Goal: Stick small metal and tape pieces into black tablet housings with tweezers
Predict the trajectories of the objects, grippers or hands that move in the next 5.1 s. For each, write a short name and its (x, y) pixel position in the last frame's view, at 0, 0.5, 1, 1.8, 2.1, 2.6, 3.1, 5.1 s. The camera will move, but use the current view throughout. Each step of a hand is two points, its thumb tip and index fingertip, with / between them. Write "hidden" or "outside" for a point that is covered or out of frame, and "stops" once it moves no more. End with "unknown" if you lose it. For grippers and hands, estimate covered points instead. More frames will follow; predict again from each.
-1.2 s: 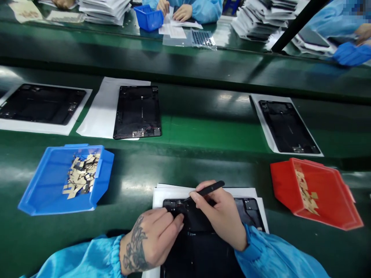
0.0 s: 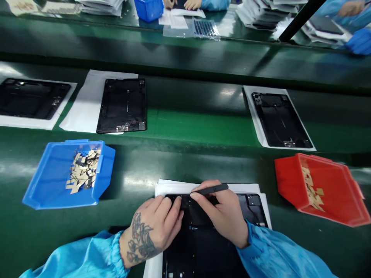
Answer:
black tweezers: (209, 190) (218, 196) (220, 198) (216, 192) (216, 194) (224, 194) (211, 210) (261, 183)
black tablet housing: (212, 242) (212, 242) (212, 242) (212, 242) (212, 242) (212, 242) (212, 242) (239, 223)
white foam sheet: (210, 239) (210, 239) (210, 239) (210, 239) (210, 239) (210, 239) (210, 239) (233, 222)
left hand: (179, 212)/(181, 197) (179, 212)/(181, 198) (179, 218)/(186, 204) (177, 217)/(185, 205) (178, 216)/(186, 200) (177, 221)/(193, 197) (175, 221)/(189, 203) outside/(209, 264)
right hand: (193, 192)/(195, 193) (206, 197)/(204, 194) (205, 199)/(205, 197) (202, 192)/(203, 191) (203, 193)/(203, 192) (211, 197)/(215, 191) (195, 209)/(196, 209) (255, 185)/(253, 188)

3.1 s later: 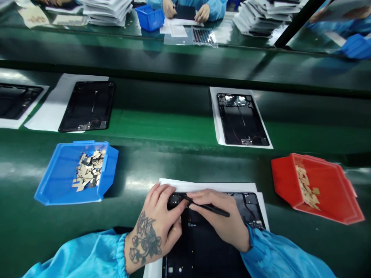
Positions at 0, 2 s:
black tweezers: (208, 206) (252, 179)
black tablet housing: (212, 239) (235, 221)
white foam sheet: (210, 236) (229, 220)
left hand: (174, 218)/(188, 201) outside/(205, 255)
right hand: (193, 206)/(194, 206) (246, 181)/(246, 184)

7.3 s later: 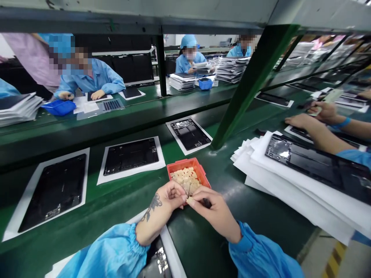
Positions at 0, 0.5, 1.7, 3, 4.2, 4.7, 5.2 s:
black tweezers: (205, 202) (206, 204) (216, 186) (208, 199) hidden hidden hidden
small metal piece with amber tape: (188, 198) (190, 201) (199, 183) (192, 191) outside outside (74, 264)
left hand: (190, 195)/(183, 195) (191, 199)/(185, 198) (183, 179)/(180, 185) (191, 194)/(193, 195) outside/(55, 264) outside/(57, 266) unknown
right hand: (190, 199)/(190, 207) (191, 203)/(192, 211) (204, 183)/(205, 192) (197, 194)/(194, 199) outside outside unknown

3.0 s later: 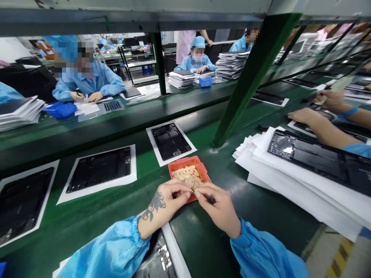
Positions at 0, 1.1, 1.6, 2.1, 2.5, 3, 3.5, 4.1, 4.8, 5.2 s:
black tweezers: (209, 198) hidden hidden hidden (90, 227) (100, 225) (103, 230) (102, 233) (100, 236) (98, 243)
small metal piece with amber tape: (193, 190) outside (66, 277) (81, 263) (89, 256) stops
left hand: (191, 193)/(193, 194) outside/(59, 264) outside/(61, 266) unknown
right hand: (198, 193)/(195, 198) outside outside unknown

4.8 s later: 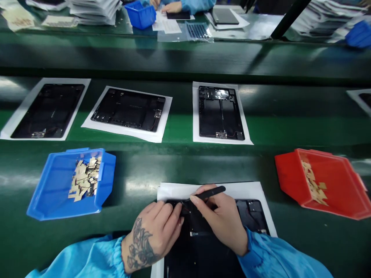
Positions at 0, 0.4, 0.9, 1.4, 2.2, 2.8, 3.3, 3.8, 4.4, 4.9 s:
black tweezers: (206, 194) (207, 201) (217, 214) (215, 197) (225, 209) (213, 207) (217, 195) (214, 196) (280, 221) (264, 63)
black tablet housing: (213, 244) (213, 244) (213, 244) (213, 244) (213, 244) (213, 244) (213, 244) (223, 258) outside (241, 105)
black tablet housing: (220, 113) (220, 113) (220, 113) (220, 113) (220, 113) (220, 113) (220, 113) (220, 113) (220, 113) (161, 112)
white foam sheet: (213, 239) (213, 239) (213, 239) (213, 239) (213, 239) (213, 239) (213, 239) (220, 254) outside (239, 106)
white foam sheet: (220, 114) (220, 114) (220, 114) (220, 114) (220, 114) (220, 114) (220, 114) (220, 114) (220, 114) (161, 114)
left hand: (179, 219)/(183, 204) (180, 219)/(183, 204) (182, 218)/(183, 203) (181, 218)/(184, 204) (179, 224)/(190, 201) (175, 223)/(187, 207) (176, 222)/(191, 210) (160, 215)/(170, 206) (151, 148)/(153, 136) (139, 104)/(135, 105)
right hand: (194, 196)/(195, 197) (194, 201)/(195, 202) (202, 212)/(201, 208) (203, 196)/(205, 197) (209, 206)/(208, 200) (203, 204)/(203, 206) (214, 198)/(207, 186) (216, 198)/(215, 198) (298, 219)/(260, 206) (259, 65)/(256, 63)

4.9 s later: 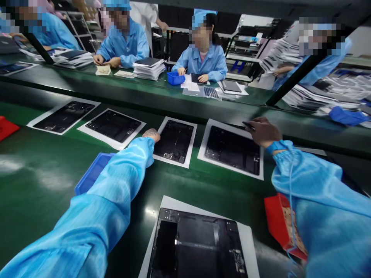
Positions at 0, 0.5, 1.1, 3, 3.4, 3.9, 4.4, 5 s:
black tweezers: (248, 126) (188, 184) hidden hidden hidden outside outside hidden
black tablet housing: (233, 149) (204, 150) stops
black tablet housing: (174, 141) (178, 142) (187, 144) (208, 257) stops
white foam sheet: (231, 149) (204, 152) stops
white foam sheet: (173, 142) (176, 149) (182, 164) (207, 253) stops
small metal piece with tan backing: hidden hidden hidden (111, 167) (141, 164) (318, 255) (351, 270) hidden
right hand: (244, 127)/(243, 124) (181, 179)/(174, 192) (206, 208)/(179, 223) unknown

